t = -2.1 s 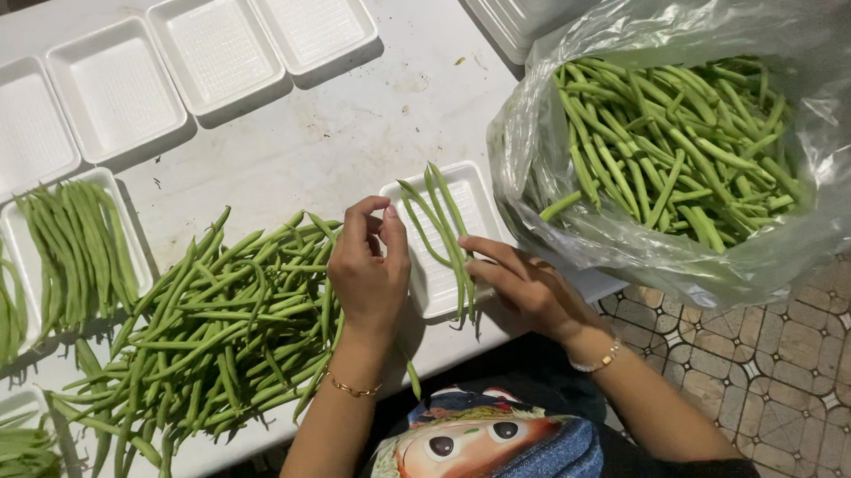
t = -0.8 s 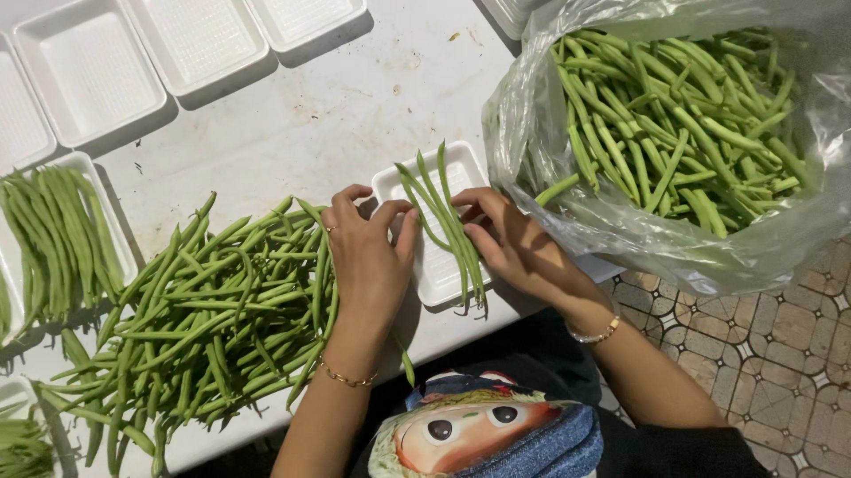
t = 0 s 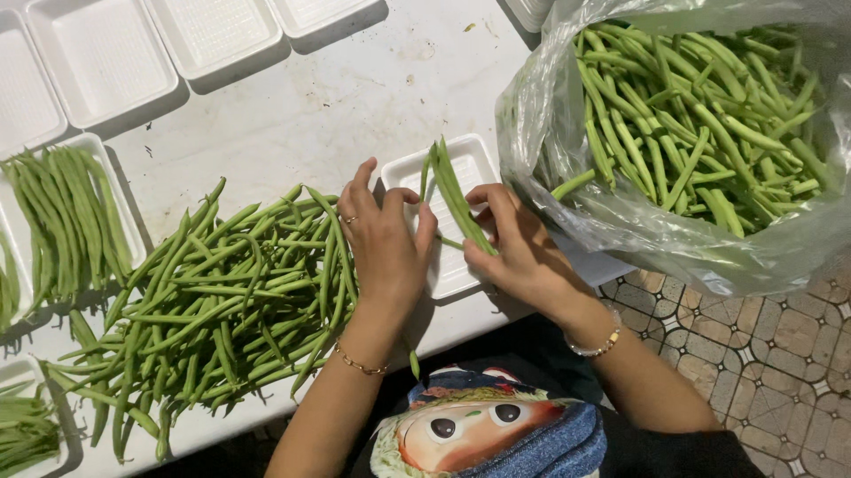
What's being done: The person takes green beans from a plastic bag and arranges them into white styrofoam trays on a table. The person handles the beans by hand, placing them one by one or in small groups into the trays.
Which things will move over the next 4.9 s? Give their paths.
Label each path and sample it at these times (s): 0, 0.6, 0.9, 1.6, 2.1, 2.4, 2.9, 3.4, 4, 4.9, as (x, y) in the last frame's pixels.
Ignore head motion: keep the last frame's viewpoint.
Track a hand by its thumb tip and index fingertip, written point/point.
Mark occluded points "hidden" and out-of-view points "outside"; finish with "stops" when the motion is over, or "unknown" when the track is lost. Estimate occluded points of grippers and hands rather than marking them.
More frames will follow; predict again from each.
curved green bean: hidden hidden hidden hidden hidden (698, 122) (789, 90) outside (836, 121) outside
left hand: (422, 210)/(411, 207) (413, 201)/(405, 200) (438, 212)/(426, 217) (414, 193)/(407, 198) (387, 192)/(382, 202) (387, 191)/(385, 201) (404, 199)/(407, 209) (409, 213)/(409, 222) (406, 212)/(406, 220) (397, 206)/(398, 213)
right hand: (467, 246)/(469, 199) (461, 231)/(472, 208) (455, 225)/(461, 218) (823, 300)/(776, 279) (803, 138)/(812, 122) (821, 189)/(752, 147) outside outside outside outside

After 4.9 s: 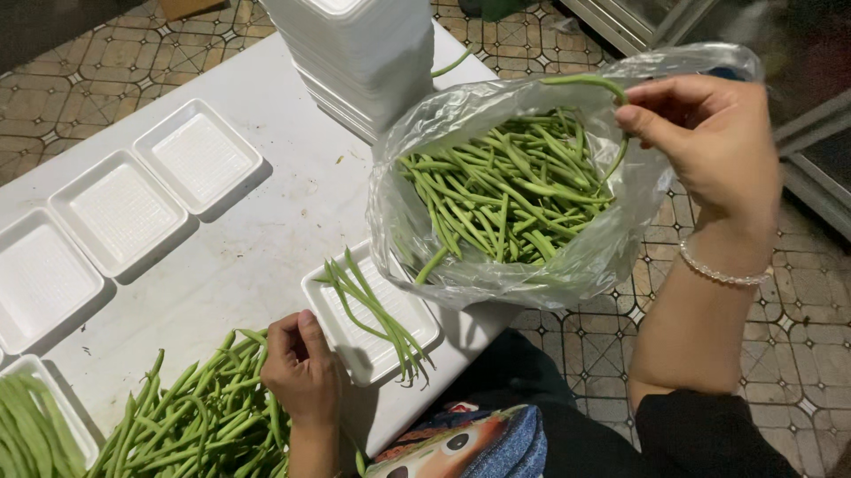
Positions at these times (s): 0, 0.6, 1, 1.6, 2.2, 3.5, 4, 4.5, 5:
curved green bean: (620, 96) (552, 199) (375, 310) (364, 314) stops
green bean: hidden hidden hidden hidden hidden (637, 116) (428, 313) (369, 303) (369, 309)
left hand: (303, 318)/(309, 322) (296, 321)/(305, 323) (271, 321)/(287, 321) (278, 319)/(293, 316) (270, 321)/(285, 318) (271, 324)/(289, 320) (276, 324)/(293, 322) (279, 320)/(295, 322) (279, 317)/(294, 316)
right hand: (613, 113)/(622, 98) (518, 251)/(521, 244) (365, 324)/(361, 311) (363, 346)/(371, 336) (544, 156)/(538, 154) (636, 104)/(639, 101) (437, 317)/(413, 292) (360, 294)/(361, 285) (370, 373)/(371, 355)

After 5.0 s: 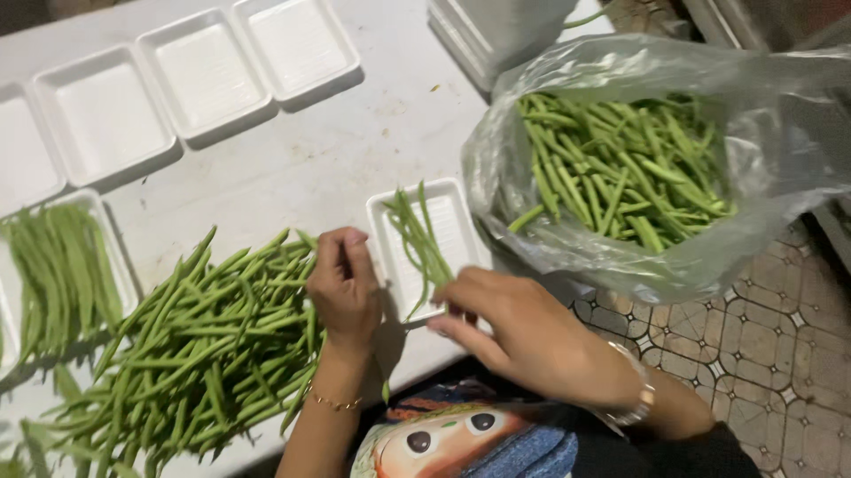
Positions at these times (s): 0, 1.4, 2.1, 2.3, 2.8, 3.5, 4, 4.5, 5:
green bean: (424, 247) (424, 247) (424, 247) (424, 247) (424, 247) (425, 252) (422, 248) (315, 310) (342, 301)
green bean: hidden (806, 115) (704, 190) (357, 319) (349, 307) hidden hidden (367, 322) (367, 322)
left hand: (351, 232)/(363, 237) (336, 234)/(349, 237) (343, 249)/(357, 249) (272, 311)/(311, 305) (202, 372)/(251, 347) (397, 200)/(384, 203) (398, 178)/(392, 198) (269, 205)/(282, 227) (326, 237)/(314, 247)
right hand: (440, 315)/(441, 298) (802, 114)/(798, 113) (693, 202)/(684, 186) (391, 318)/(386, 291) (355, 300)/(363, 295) (682, 393)/(653, 361) (710, 357)/(685, 330) (706, 338)/(681, 325) (747, 364)/(725, 330)

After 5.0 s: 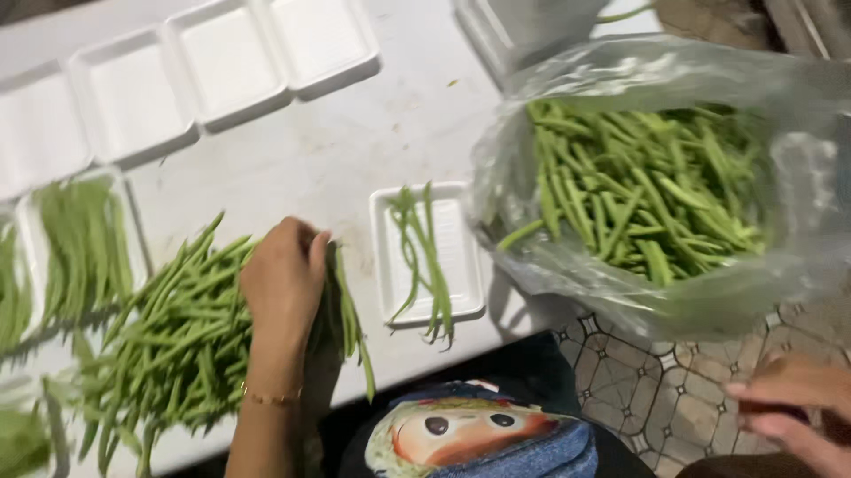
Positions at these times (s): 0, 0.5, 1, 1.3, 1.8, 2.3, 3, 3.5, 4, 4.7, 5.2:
long green bean: hidden hidden hidden hidden (770, 168) (811, 95) (731, 225) (634, 333) (424, 300) (419, 240) (426, 242)
left hand: (322, 234)/(310, 242) (344, 211)/(333, 209) (328, 217)/(323, 216) (330, 220)/(325, 217) (345, 232)/(339, 229) (352, 238)/(349, 234) (354, 241)/(351, 237) (335, 238)/(334, 233) (296, 231)/(307, 224) (380, 235)/(377, 235) (382, 250)/(377, 236)
right hand: (751, 418)/(731, 378) (727, 192)/(704, 200) (689, 206)/(675, 209) (724, 203)/(714, 214) (832, 193)/(802, 186) (843, 140)/(812, 131) (800, 304)/(779, 267) (711, 395)/(765, 356) (428, 321)/(448, 292) (398, 208)/(409, 176) (420, 243)/(426, 222)

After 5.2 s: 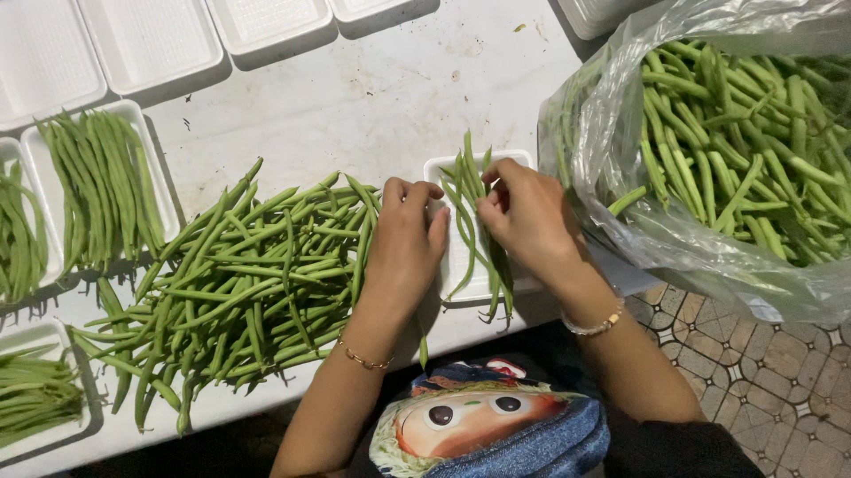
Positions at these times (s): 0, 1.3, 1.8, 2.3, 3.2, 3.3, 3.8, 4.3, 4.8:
small bunch of green beans: (488, 235) (488, 235) (488, 235) (488, 235) (485, 234) (483, 231) (482, 230) (482, 224) (493, 258)
long green bean: (479, 206) (496, 230) (496, 230) (496, 230) hidden hidden hidden hidden hidden
green bean: hidden hidden hidden outside (493, 238) (491, 234) (489, 230) (488, 226) (503, 230)
left hand: (442, 212)/(437, 197) (445, 198)/(441, 186) (443, 198)/(442, 190) (453, 202)/(449, 192) (446, 201)/(438, 200) (445, 201)/(438, 200) (447, 202)/(441, 202) (450, 203)/(443, 202) (449, 195)/(448, 190)
right hand: (477, 206)/(485, 184) (800, 164)/(796, 168) (834, 150)/(806, 143) outside (519, 283)/(509, 283) (515, 283)/(504, 280) (502, 271)/(500, 270) (488, 276)/(494, 267) (511, 297)/(511, 264)

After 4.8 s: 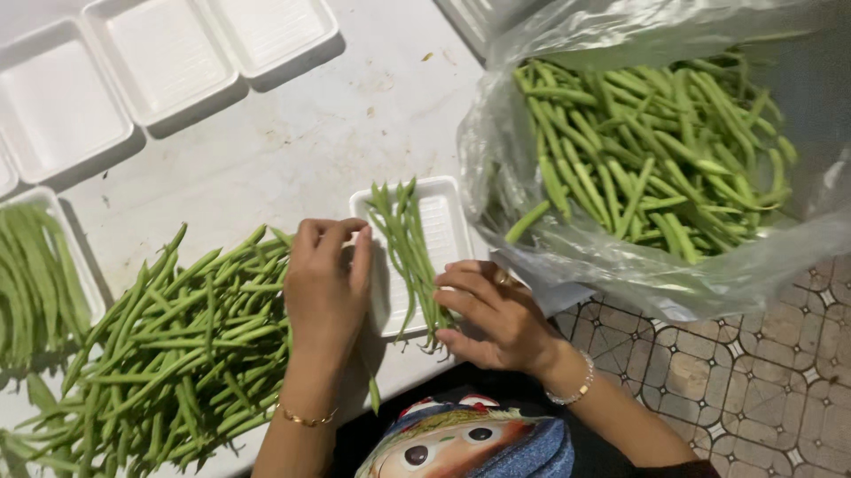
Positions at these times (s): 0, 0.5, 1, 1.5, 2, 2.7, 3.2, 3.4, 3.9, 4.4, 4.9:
green bean: hidden hidden hidden hidden hidden hidden (732, 142) (662, 177) (455, 261) (441, 279) (444, 280)
left hand: (367, 234)/(366, 229) (564, 198)/(554, 190) (679, 145)/(686, 140) (680, 113)/(684, 109) (690, 132)/(692, 123) (695, 128)/(703, 99) (608, 118)/(622, 140) (568, 145)/(583, 153) (421, 217)/(429, 221) (426, 233)/(430, 228) (423, 227)/(416, 207)
right hand: (436, 331)/(432, 297) (473, 326)/(472, 291) (475, 332)/(474, 295) (478, 325)/(475, 294) (483, 319)/(483, 297) (481, 315)/(475, 292) (478, 309)/(479, 288) (480, 308)/(481, 286) (476, 307)/(481, 288) (489, 302)/(481, 286) (528, 376)/(524, 356)

